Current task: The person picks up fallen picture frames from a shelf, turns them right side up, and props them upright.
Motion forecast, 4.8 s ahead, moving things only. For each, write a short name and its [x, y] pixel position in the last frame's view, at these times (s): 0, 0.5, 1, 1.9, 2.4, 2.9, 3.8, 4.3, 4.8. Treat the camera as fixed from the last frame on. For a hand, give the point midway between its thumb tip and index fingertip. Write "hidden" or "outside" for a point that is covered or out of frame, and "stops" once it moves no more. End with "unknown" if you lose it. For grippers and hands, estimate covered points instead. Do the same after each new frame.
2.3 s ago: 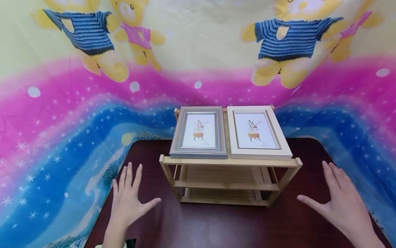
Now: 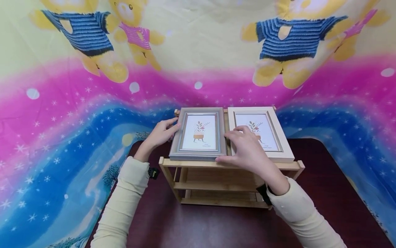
grey picture frame: [199, 132] [198, 132] [199, 128] [198, 125] [198, 124] [200, 121] [200, 111] stops
left hand: [181, 121] [181, 122] [179, 118] [176, 115] [175, 115] [174, 118] [172, 113] [174, 118] [173, 120]
right hand: [222, 147] [221, 148] [221, 145] [224, 136] [225, 122] [228, 120] [230, 112] [230, 101] [229, 90]

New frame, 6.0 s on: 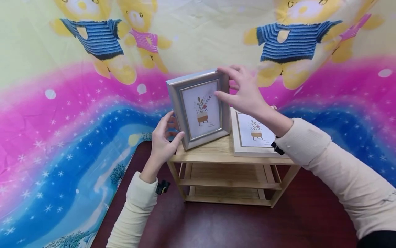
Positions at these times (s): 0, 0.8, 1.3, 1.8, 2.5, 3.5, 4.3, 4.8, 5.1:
grey picture frame: [201, 110] [200, 111] [200, 113] [199, 110] [199, 109] [207, 111] [211, 112] [206, 114] [202, 114]
left hand: [181, 122] [186, 127] [189, 129] [191, 129] [190, 129] [198, 130] [207, 130] [197, 130] [191, 131]
right hand: [219, 80] [205, 82] [201, 86] [199, 89] [197, 90] [208, 91] [208, 91] [204, 91] [195, 93]

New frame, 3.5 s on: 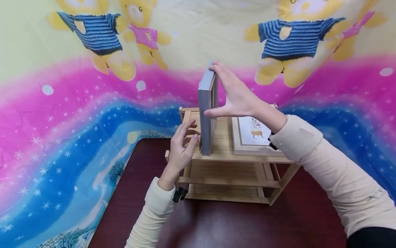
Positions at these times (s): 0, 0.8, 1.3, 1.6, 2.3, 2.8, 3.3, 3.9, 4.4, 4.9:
grey picture frame: [208, 109] [212, 110] [207, 112] [202, 112] [199, 113] [198, 113] [198, 116] [198, 114] stops
left hand: [198, 128] [207, 128] [197, 128] [191, 129] [184, 130] [192, 132] [195, 130] [196, 130] [193, 129] [191, 128]
right hand: [209, 88] [210, 88] [205, 88] [196, 91] [189, 94] [190, 94] [188, 90] [193, 84] [198, 80] [203, 80]

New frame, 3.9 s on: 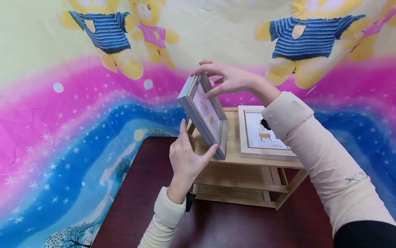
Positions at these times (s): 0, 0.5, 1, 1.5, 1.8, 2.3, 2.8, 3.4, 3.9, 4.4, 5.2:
left hand: [202, 131] [199, 130] [197, 128] [194, 128] [192, 127] [188, 126] [185, 124] [184, 120] [181, 119] [179, 119] [174, 120]
right hand: [201, 84] [206, 79] [210, 80] [216, 78] [221, 76] [224, 76] [228, 75] [234, 76] [234, 79] [235, 83] [241, 87]

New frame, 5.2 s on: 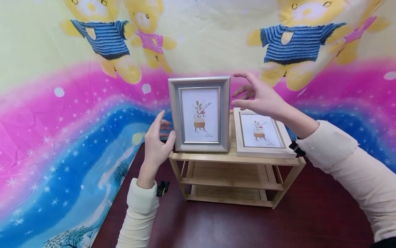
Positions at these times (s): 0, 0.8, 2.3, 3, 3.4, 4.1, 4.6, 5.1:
cream picture frame: [261, 131] [261, 131] [261, 131] [261, 130] [262, 130] [263, 126] [265, 123] [267, 119]
left hand: [172, 121] [216, 143] [253, 144] [249, 142] stops
right hand: [234, 89] [269, 104] [277, 105] [274, 110] [275, 109] [282, 99] [289, 93] [293, 85]

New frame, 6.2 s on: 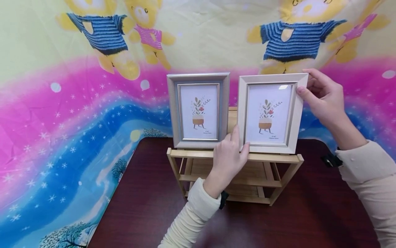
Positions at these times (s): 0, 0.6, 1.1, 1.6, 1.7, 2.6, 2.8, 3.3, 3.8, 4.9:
cream picture frame: [270, 114] [272, 114] [271, 112] [272, 111] [272, 111] [266, 109] [266, 108] [265, 109] [267, 106] [271, 108]
left hand: [245, 134] [242, 128] [245, 130] [248, 132] [248, 132] [252, 134] [253, 134] [252, 134] [254, 135] [261, 138]
right hand: [302, 79] [307, 81] [305, 77] [303, 74] [302, 75] [279, 82] [276, 84] [271, 87] [269, 86] [275, 88]

